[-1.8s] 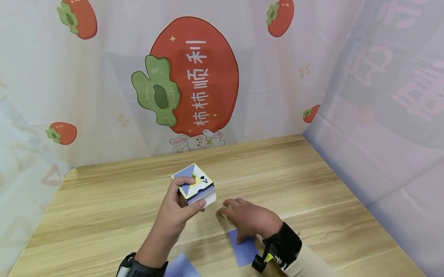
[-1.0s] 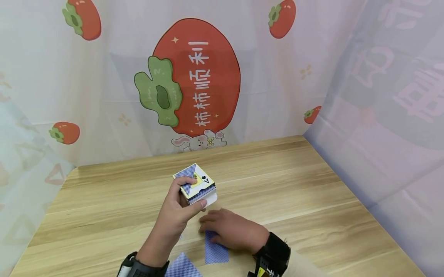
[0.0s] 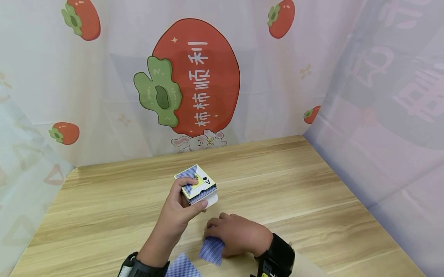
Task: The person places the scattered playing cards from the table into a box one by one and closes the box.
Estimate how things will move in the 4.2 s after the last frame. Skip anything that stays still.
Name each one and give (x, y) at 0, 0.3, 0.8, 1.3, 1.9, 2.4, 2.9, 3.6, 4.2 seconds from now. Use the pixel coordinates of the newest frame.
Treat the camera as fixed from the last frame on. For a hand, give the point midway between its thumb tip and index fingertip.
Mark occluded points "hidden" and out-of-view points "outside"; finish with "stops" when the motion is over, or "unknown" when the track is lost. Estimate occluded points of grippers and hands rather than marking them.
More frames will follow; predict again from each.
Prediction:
blue-backed playing card: (212, 251) (213, 251) (215, 251) (216, 255) (213, 266) (220, 269) (223, 243) (222, 215) (220, 207)
right hand: (209, 250) (211, 251) (213, 253) (213, 258) (208, 275) outside (216, 243) (213, 200) (216, 191)

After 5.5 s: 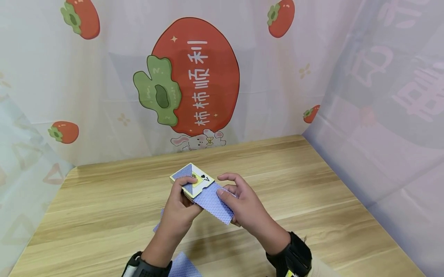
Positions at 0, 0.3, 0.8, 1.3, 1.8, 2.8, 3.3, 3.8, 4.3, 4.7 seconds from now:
playing card box: (193, 180) (192, 180) (192, 180) (194, 181) (214, 194) (188, 179) stops
blue-backed playing card: (183, 268) (183, 268) (183, 268) (183, 268) (183, 268) (183, 268) (183, 268) (170, 265) (182, 242) (183, 242)
left hand: (196, 193) (196, 193) (197, 193) (198, 193) (220, 206) (191, 191) stops
right hand: (214, 185) (215, 185) (215, 185) (215, 185) (227, 181) (191, 228) (186, 257) (165, 252) (179, 223) (184, 220)

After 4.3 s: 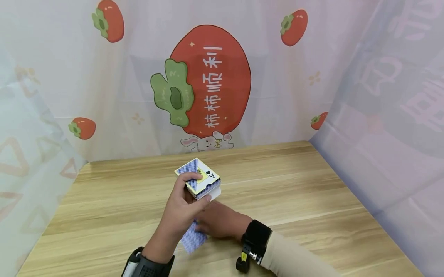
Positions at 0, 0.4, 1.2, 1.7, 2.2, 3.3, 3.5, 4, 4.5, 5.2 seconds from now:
blue-backed playing card: (193, 239) (194, 239) (200, 238) (203, 238) stops
blue-backed playing card: hidden hidden (207, 219) (212, 224) (216, 229) (217, 258) (224, 266) (231, 229) (233, 208) (229, 202)
blue-backed playing card: hidden hidden (200, 216) (204, 216) (211, 215) stops
left hand: (201, 189) (202, 189) (202, 189) (202, 189) (203, 189) (204, 189) (204, 189) (205, 189) (206, 189) (209, 194)
right hand: (188, 221) (193, 218) (199, 218) (208, 227) (211, 231) (209, 259) (210, 267) (222, 218) (226, 192) (225, 185)

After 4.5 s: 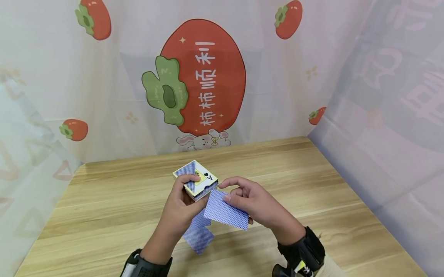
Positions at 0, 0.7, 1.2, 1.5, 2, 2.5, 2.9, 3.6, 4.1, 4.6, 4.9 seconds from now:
playing card box: (196, 178) (200, 181) (203, 182) (200, 181) (201, 181) (203, 182) (194, 179) (195, 179) (192, 181) (182, 192) (177, 196)
blue-backed playing card: (226, 209) (222, 204) (223, 203) (219, 198) (215, 193) (212, 195) hidden hidden hidden hidden hidden
blue-backed playing card: (200, 218) (200, 218) (200, 218) (200, 218) (200, 218) (200, 218) (200, 218) (199, 220) (186, 234) (192, 236) (201, 237)
left hand: (199, 190) (203, 195) (207, 196) (204, 194) (204, 193) (205, 194) (196, 189) (198, 190) (194, 190) (185, 200) (180, 205)
right hand: (220, 192) (219, 185) (222, 183) (220, 186) (217, 188) (218, 186) (211, 201) (197, 211) (177, 219) (183, 241) (192, 238)

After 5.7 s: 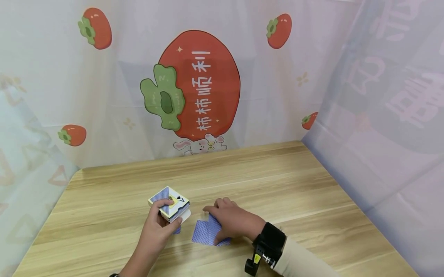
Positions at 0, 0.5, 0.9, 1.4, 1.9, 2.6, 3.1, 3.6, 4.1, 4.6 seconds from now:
playing card box: (170, 204) (170, 204) (169, 205) (171, 205) (175, 207) (179, 209) (180, 209) (178, 209) (181, 211) (167, 204)
blue-backed playing card: (217, 229) (236, 214) (255, 219) (247, 222) (214, 228) (206, 230) (200, 228) (195, 227) (192, 222) hidden
left hand: (173, 211) (172, 213) (171, 213) (174, 214) (178, 216) (183, 219) (183, 222) (181, 221) (185, 222) (170, 212)
right hand: (204, 228) (228, 210) (247, 216) (240, 220) (209, 225) (200, 228) (200, 222) (196, 221) (195, 214) (212, 208)

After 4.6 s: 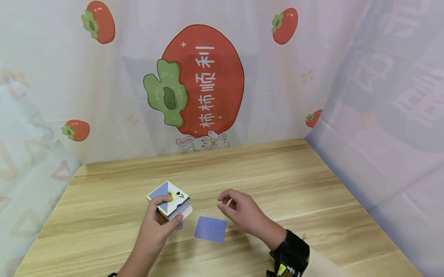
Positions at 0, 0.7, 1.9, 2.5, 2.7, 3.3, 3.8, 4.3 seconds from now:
playing card box: (170, 200) (161, 198) (166, 200) (167, 201) (168, 201) (169, 201) stops
blue-backed playing card: (211, 229) (211, 229) (200, 249) (199, 258) (198, 265) (201, 259) (200, 225) (192, 219)
left hand: (173, 209) (164, 206) (170, 209) (170, 209) (171, 209) (172, 210) (175, 211) (176, 213)
right hand: (215, 205) (225, 210) (197, 249) (196, 260) (191, 271) (186, 252) (186, 216) (183, 221)

